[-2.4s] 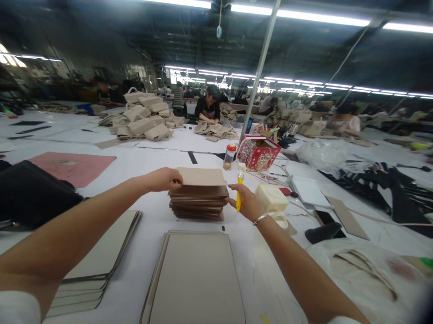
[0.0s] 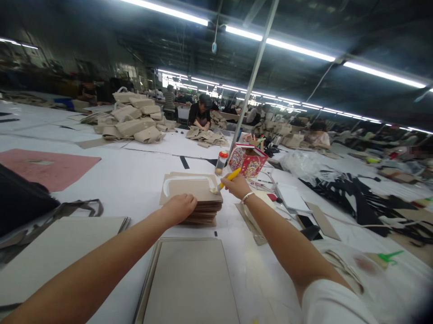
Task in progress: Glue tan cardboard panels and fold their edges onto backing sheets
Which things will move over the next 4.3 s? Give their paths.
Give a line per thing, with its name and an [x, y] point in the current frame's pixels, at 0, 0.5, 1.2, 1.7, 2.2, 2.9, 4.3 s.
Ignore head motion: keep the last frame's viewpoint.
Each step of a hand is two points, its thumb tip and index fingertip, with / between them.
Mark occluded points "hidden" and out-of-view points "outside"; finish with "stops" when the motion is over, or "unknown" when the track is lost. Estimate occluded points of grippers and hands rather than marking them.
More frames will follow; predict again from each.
yellow glue brush: [227, 180] [259, 211] [247, 268] [234, 267] [233, 271] [233, 270] [229, 270]
tan cardboard panel: [192, 189] [181, 167] [191, 264] [187, 276] [186, 278] [188, 274] [185, 279]
left hand: [188, 205]/[192, 205] [169, 185]/[173, 181] [138, 271]/[143, 271] [151, 275]/[149, 280] [155, 272]/[152, 278] [156, 273]/[151, 280] [153, 275]/[153, 274]
right hand: [223, 180]/[223, 185] [250, 202]/[244, 197] [231, 266]/[237, 262] [223, 269]/[228, 266] [221, 271]/[228, 269] [223, 271]/[227, 268] [221, 271]/[224, 267]

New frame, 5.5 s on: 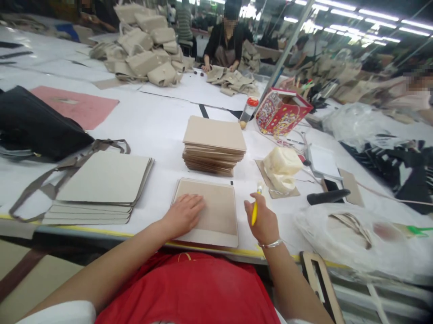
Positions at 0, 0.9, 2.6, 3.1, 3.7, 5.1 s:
yellow glue brush: [256, 205] [268, 194] [288, 231] [320, 240] [297, 222] [235, 188]
translucent white strip: hidden hidden hidden [292, 221] [243, 209] [204, 185]
left hand: [198, 216]/[205, 206] [201, 219]/[205, 208] [246, 230]/[260, 221] [281, 217]/[274, 220] [221, 218]/[217, 217] [181, 184]/[179, 176]
right hand: [245, 203]/[250, 196] [261, 190]/[260, 193] [286, 233]/[282, 230] [293, 237]/[309, 229] [281, 216]/[286, 214] [225, 189]/[230, 184]

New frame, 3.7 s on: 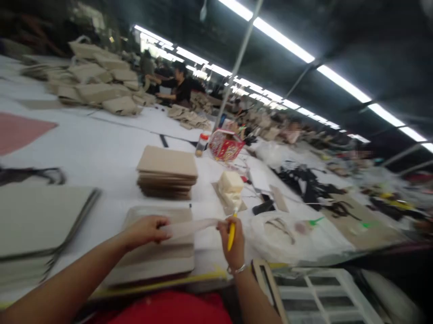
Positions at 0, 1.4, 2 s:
yellow glue brush: [233, 229] [188, 209] [189, 211]
translucent white strip: [191, 227] [157, 210] [158, 211]
left hand: [171, 240]/[167, 240] [131, 213]/[128, 205] [135, 212]/[129, 206]
right hand: [222, 227]/[226, 224] [179, 212]/[184, 207] [182, 212]/[186, 207]

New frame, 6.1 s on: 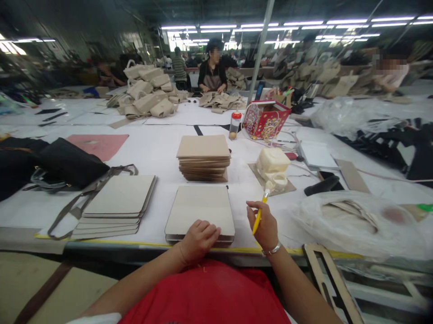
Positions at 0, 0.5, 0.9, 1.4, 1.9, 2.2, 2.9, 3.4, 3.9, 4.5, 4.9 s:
yellow glue brush: [261, 210] [243, 142] [192, 132] [225, 125] [229, 146] [248, 158] [241, 192] [240, 212] [233, 207] stops
tan cardboard panel: [204, 146] [204, 146] [204, 146] [204, 146] [204, 146] [203, 148] [190, 175] [200, 209] [199, 207] stops
light grey backing sheet: [201, 210] [203, 236] stops
left hand: [216, 237]/[222, 230] [211, 175]/[212, 161] [210, 165]/[207, 152] [210, 162]/[209, 154] [208, 156]/[205, 151] [206, 157]/[203, 155] [191, 196]/[186, 188] [171, 211]/[170, 219] [173, 203]/[170, 212] [177, 203]/[170, 213] [178, 204]/[172, 212]
right hand: [247, 208]/[249, 203] [241, 133]/[233, 138] [187, 130]/[188, 136] [221, 123]/[221, 127] [224, 148]/[221, 147] [240, 158]/[236, 154] [228, 189]/[234, 187] [228, 212]/[234, 210] [223, 206]/[229, 205] stops

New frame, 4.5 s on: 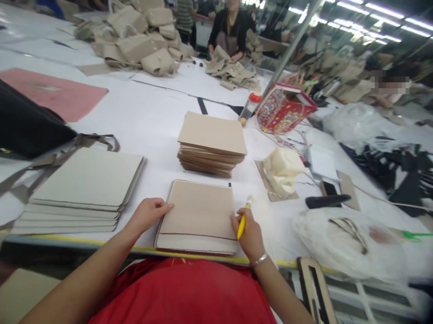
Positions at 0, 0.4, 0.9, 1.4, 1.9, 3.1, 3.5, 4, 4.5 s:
yellow glue brush: [244, 219] [244, 218] [241, 215] [241, 214] [216, 183] [302, 236] [281, 227] [282, 232] [266, 246]
translucent white strip: hidden hidden hidden hidden hidden hidden [271, 219] [250, 224] [222, 233]
left hand: [175, 205]/[165, 215] [176, 206]/[167, 214] [172, 207]/[164, 213] [172, 207]/[162, 211] [199, 224]/[200, 213] [211, 233]/[214, 222] [213, 235]/[213, 225] unknown
right hand: [236, 217]/[238, 214] [235, 217]/[237, 213] [231, 217]/[235, 212] [228, 218]/[235, 213] [214, 174]/[207, 180] [289, 228]/[289, 223] [278, 229]/[276, 224] [267, 238]/[270, 233] [250, 243]/[256, 239]

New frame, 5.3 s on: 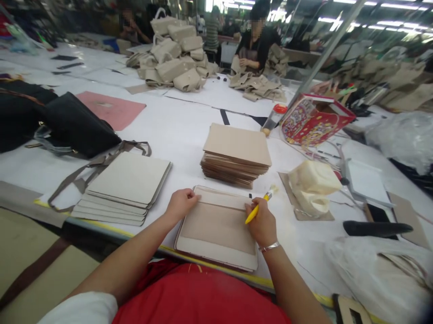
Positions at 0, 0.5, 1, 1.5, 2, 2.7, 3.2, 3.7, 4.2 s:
yellow glue brush: [260, 205] [259, 203] [260, 202] [263, 202] [258, 217] [280, 233] [313, 247] [236, 206] [219, 186]
light grey backing sheet: [130, 178] [130, 178] [130, 178] [130, 178] [130, 178] [119, 191] [217, 226] stops
left hand: [200, 195]/[195, 201] [202, 192]/[195, 198] [203, 192]/[195, 198] [203, 193]/[194, 196] [195, 207]/[194, 196] [146, 230]/[154, 225] [238, 280]/[238, 275] [234, 274]/[236, 250] [233, 273]/[236, 248]
right hand: [249, 205]/[252, 202] [246, 202]/[251, 198] [247, 202]/[253, 198] [251, 204]/[257, 198] [245, 220]/[245, 210] [266, 233]/[268, 223] [309, 245]/[315, 228] [232, 202]/[227, 204] [213, 185]/[213, 188]

